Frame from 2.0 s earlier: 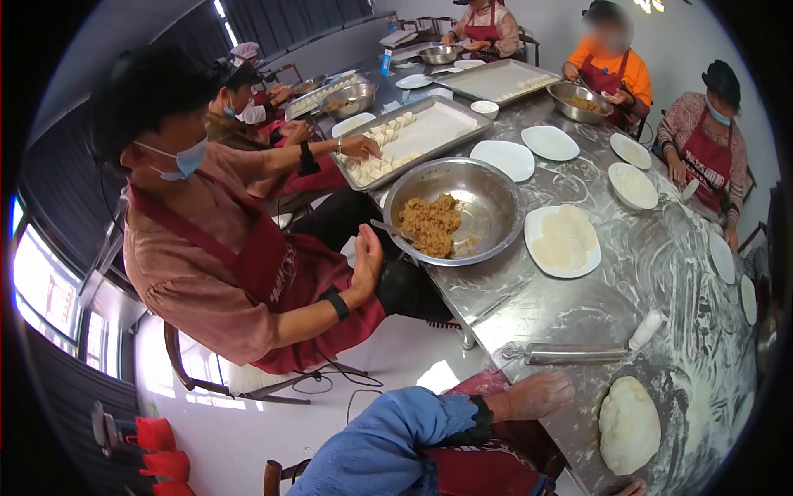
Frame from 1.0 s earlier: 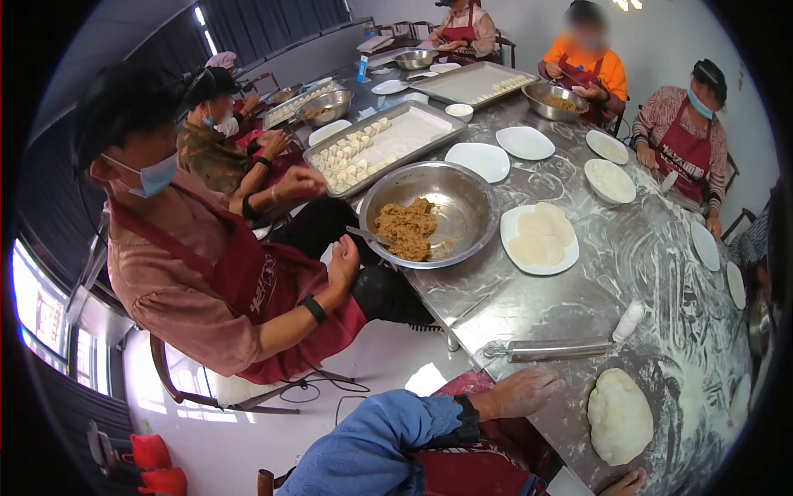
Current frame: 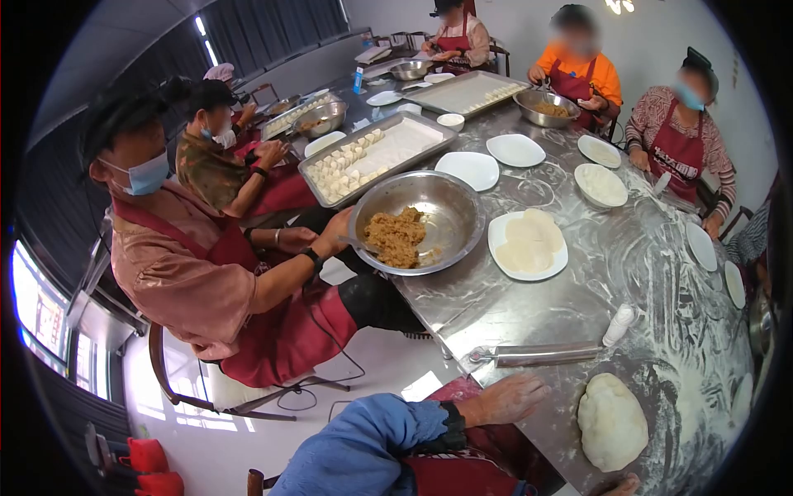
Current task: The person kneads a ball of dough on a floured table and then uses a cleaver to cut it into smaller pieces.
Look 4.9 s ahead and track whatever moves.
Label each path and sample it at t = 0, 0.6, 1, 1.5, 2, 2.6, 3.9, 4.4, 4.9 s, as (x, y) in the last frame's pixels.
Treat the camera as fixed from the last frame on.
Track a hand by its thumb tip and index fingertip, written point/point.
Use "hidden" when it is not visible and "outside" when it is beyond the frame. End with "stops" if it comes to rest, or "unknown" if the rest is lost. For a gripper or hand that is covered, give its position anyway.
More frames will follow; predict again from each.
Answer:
large lump of dough: (612, 422) (612, 422) (612, 422) (612, 422) (618, 406) (643, 385) (645, 385) (649, 380) (630, 387)
left hand: (536, 404)/(545, 390) (536, 403)/(543, 392) (534, 405)/(539, 396) (544, 405)/(538, 398) (546, 403)/(539, 399) (544, 402)/(538, 398) (545, 345)/(552, 331) (544, 387)/(549, 371) (542, 387)/(547, 371)
right hand: (630, 476)/(629, 477) (634, 478)/(623, 479) (625, 473)/(631, 476) (635, 477)/(645, 470) (607, 439)/(642, 403) (657, 383)/(671, 371) (636, 422)/(675, 382) (656, 408)/(681, 379) (625, 424)/(658, 403)

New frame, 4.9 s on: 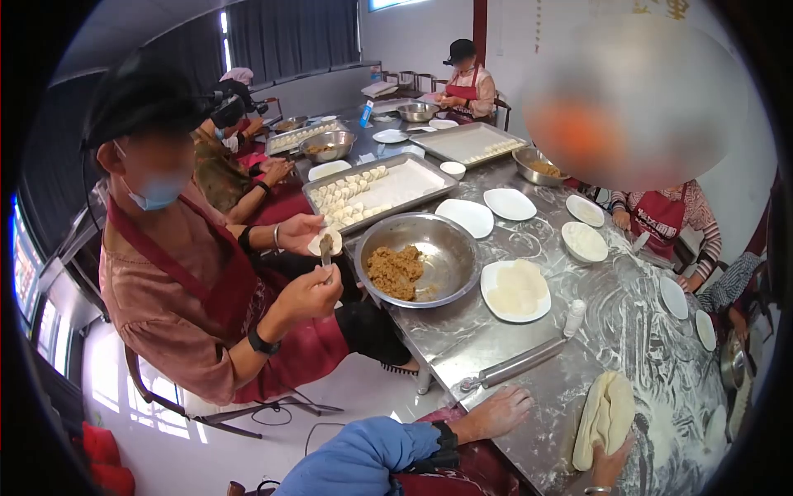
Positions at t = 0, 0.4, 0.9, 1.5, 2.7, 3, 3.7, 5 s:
large lump of dough: (605, 418) (604, 420) (604, 418) (602, 422) (623, 423) (613, 448) (604, 416) (602, 423)
left hand: (526, 414)/(530, 401) (522, 414)/(529, 403) (522, 416)/(528, 401) (520, 410)/(531, 397) (615, 406)/(632, 396) (603, 445)/(641, 420) (609, 391)/(629, 378) (604, 405)/(628, 391)
right hand: (600, 450)/(632, 430) (581, 464)/(630, 431) (588, 452)/(626, 424) (586, 464)/(626, 430) (631, 443)/(667, 417) (591, 467)/(644, 428) (620, 404)/(635, 386) (611, 419)/(631, 400)

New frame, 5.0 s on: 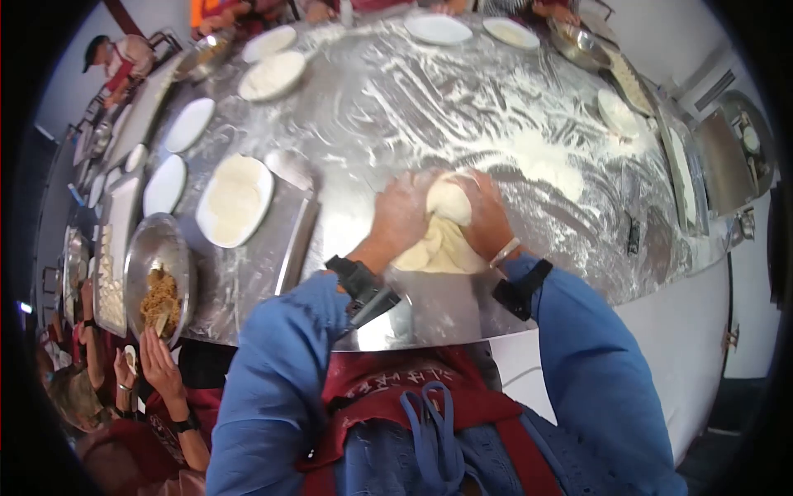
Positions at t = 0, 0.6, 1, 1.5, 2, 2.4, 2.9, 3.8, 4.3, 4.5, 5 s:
large lump of dough: (444, 228) (445, 286) (449, 278) (443, 244) (448, 279) (446, 297) (450, 293) (438, 273) (402, 252) (404, 248) (401, 235)
left hand: (425, 210)/(439, 172) (434, 311)/(441, 247) (425, 306)/(445, 250) (427, 230)/(431, 192) (423, 316)/(443, 267) (418, 336)/(427, 270) (422, 322)/(430, 270) (403, 303)/(403, 247) (381, 230)/(368, 199) (383, 228)/(380, 209) (377, 198)/(376, 196)
right hand: (451, 216)/(453, 179) (456, 313)/(449, 240) (446, 306)/(458, 267) (442, 242)/(452, 203) (468, 303)/(478, 224) (450, 324)/(471, 284) (472, 326)/(486, 253) (460, 291)/(481, 250) (419, 229)/(425, 194) (418, 228)/(418, 200) (421, 195)/(416, 188)

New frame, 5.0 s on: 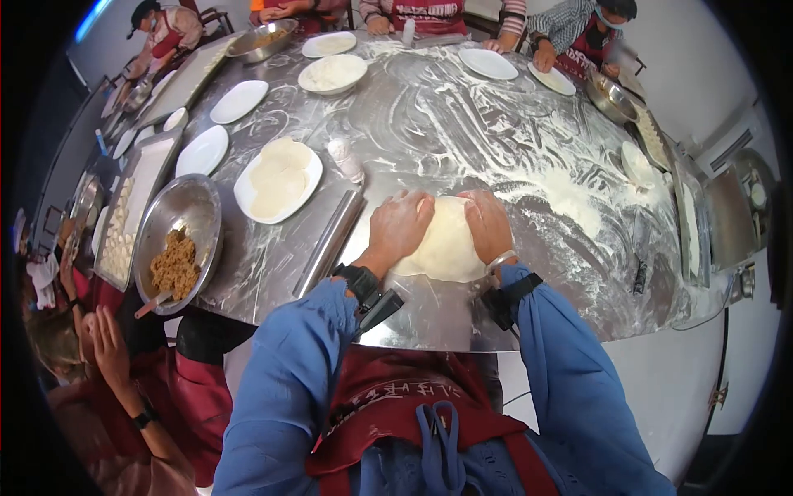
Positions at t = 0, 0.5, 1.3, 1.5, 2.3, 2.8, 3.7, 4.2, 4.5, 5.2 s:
large lump of dough: (442, 241) (449, 295) (449, 318) (448, 319) (451, 319) (451, 321) (448, 326) (451, 312) (453, 316) (485, 269)
left hand: (428, 202)/(424, 201) (433, 308)/(431, 275) (434, 311)/(426, 277) (433, 313)/(425, 278) (431, 316)/(424, 280) (433, 315)/(425, 280) (433, 318)/(427, 286) (434, 315)/(418, 270) (427, 341)/(414, 284) (476, 263)/(476, 231)
right hand: (468, 207)/(462, 200) (465, 267)/(470, 239) (468, 316)/(478, 281) (469, 316)/(479, 281) (470, 320)/(481, 284) (468, 318)/(480, 282) (458, 321)/(469, 280) (468, 316)/(492, 269) (471, 331)/(485, 283) (478, 277)/(501, 237)

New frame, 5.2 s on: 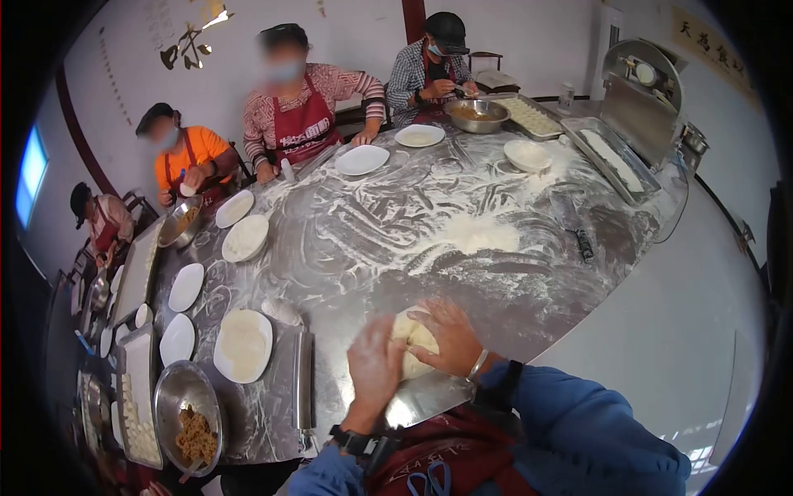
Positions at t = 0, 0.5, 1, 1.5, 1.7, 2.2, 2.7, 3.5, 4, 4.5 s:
large lump of dough: (414, 342) (406, 328) (406, 324) (416, 342) (424, 354) (417, 366) (416, 342) (420, 351) stops
left hand: (403, 343)/(390, 320) (380, 299)/(378, 306) (376, 292)/(375, 302) (395, 338)/(386, 325) (411, 374)/(396, 349) (416, 393)/(394, 349) (405, 352)/(374, 323) (411, 372)/(381, 338) stops
right hand: (413, 351)/(414, 312) (408, 298)/(410, 288) (406, 291)/(408, 283) (422, 327)/(418, 304) (430, 359)/(424, 306) (432, 379)/(418, 338) (424, 334)/(414, 301) (439, 341)/(426, 307) (442, 339)/(428, 307) (426, 346)/(425, 313)

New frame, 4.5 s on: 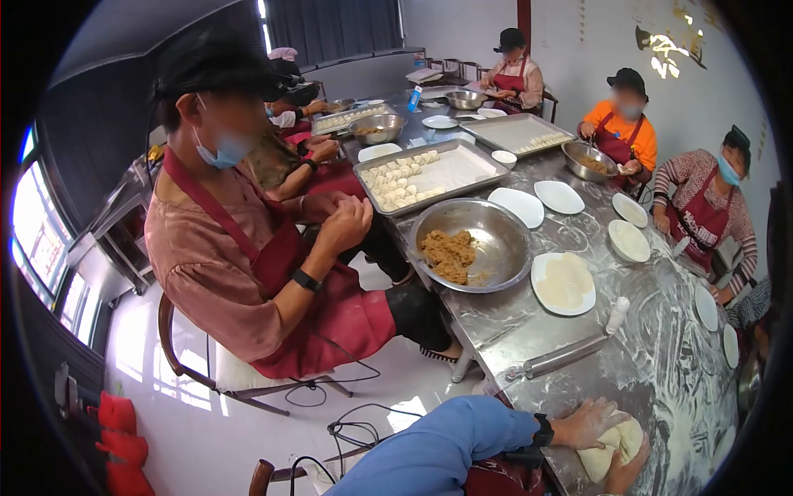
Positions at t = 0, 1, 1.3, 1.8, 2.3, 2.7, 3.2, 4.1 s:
large lump of dough: (612, 446) (613, 447) (614, 444) (634, 411) (636, 404) (635, 423) (626, 430) (628, 432)
left hand: (597, 448)/(628, 412) (596, 446)/(627, 412) (604, 444)/(629, 410) (619, 422)/(647, 385) (638, 400)/(650, 373) (617, 428)/(645, 396) (603, 438)/(642, 412) (604, 438)/(643, 415)
right hand: (621, 447)/(643, 434) (616, 448)/(644, 434) (618, 450)/(644, 434) (624, 430)/(654, 401) (641, 406)/(660, 391) (638, 428)/(667, 400) (612, 446)/(640, 426) (610, 460)/(657, 423)

